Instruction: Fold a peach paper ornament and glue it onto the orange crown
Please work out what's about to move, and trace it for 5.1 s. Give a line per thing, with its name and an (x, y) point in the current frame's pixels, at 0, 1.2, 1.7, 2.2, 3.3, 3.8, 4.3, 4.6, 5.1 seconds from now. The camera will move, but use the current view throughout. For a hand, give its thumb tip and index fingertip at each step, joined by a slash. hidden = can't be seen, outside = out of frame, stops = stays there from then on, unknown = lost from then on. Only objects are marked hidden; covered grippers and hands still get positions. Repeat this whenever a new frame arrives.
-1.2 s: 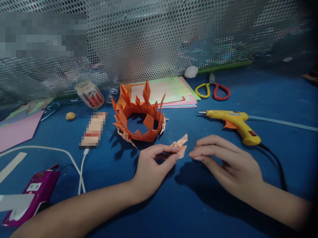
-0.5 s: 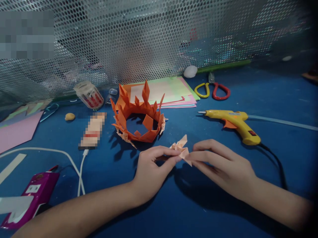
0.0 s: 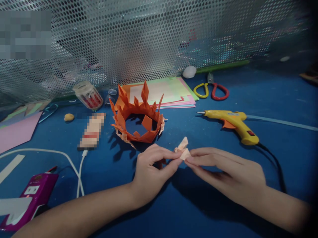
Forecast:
peach folded paper ornament: (183, 150) (178, 148) (180, 147) (182, 147) (179, 154) (182, 158) (184, 158) (184, 150) (180, 151)
left hand: (182, 159)/(184, 157) (182, 162)/(186, 161) (186, 167)/(195, 154) (184, 168)/(197, 156) (182, 161)/(184, 167) (187, 168)/(188, 168) (190, 170)/(182, 148) (179, 158)/(179, 144) (176, 153)/(176, 151)
right hand: (192, 162)/(187, 166) (191, 160)/(188, 162) (197, 153)/(192, 150) (202, 153)/(191, 148) (199, 163)/(192, 167) (200, 164)/(212, 179) (203, 157)/(228, 172) (195, 142)/(206, 141) (185, 161)/(186, 155)

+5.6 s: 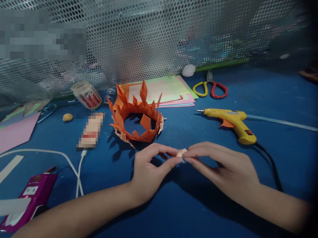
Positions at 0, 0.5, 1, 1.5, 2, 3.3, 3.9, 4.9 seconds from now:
peach folded paper ornament: (181, 154) (180, 155) (179, 160) (176, 161) (177, 158) (177, 162) (177, 166) (179, 165)
left hand: (182, 158)/(180, 155) (179, 160)/(184, 158) (179, 161)/(186, 164) (186, 167)/(182, 154) (181, 160)/(180, 157) (187, 171)/(185, 162) (196, 185)/(188, 164) (187, 173)/(189, 158)
right hand: (189, 158)/(184, 159) (182, 157)/(180, 155) (183, 159)/(181, 162) (186, 159)/(186, 168) (188, 159)/(184, 153) (193, 158)/(187, 164) (197, 158)/(190, 170) (194, 156)/(193, 158)

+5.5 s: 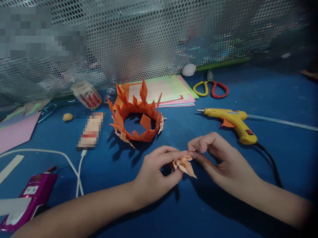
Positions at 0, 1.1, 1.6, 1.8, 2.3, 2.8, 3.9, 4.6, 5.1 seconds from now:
peach folded paper ornament: (184, 165) (172, 137) (171, 137) (172, 137) (171, 138) (171, 139) (168, 138) stops
yellow hot glue gun: hidden (224, 113) (220, 113) (218, 118) (213, 124) (215, 124) (216, 127) (223, 128) (219, 129)
left hand: (180, 167)/(190, 154) (173, 142)/(173, 148) (171, 141)/(171, 146) (172, 141)/(171, 147) (172, 141)/(172, 148) (173, 141)/(171, 148) (170, 140)/(170, 146) stops
right hand: (192, 151)/(202, 154) (227, 119)/(233, 119) (204, 127)/(216, 125) (203, 130)/(217, 131) (204, 134)/(218, 138) (207, 134)/(227, 143) (208, 133)/(233, 146) (210, 133)/(228, 144) (210, 134)/(225, 144)

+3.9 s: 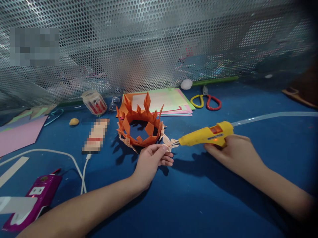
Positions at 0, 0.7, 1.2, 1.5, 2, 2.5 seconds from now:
right hand: (205, 140)/(226, 152) (206, 140)/(222, 150) (206, 141)/(219, 150) (205, 142)/(212, 149) (210, 140)/(229, 152) (212, 138)/(224, 147)

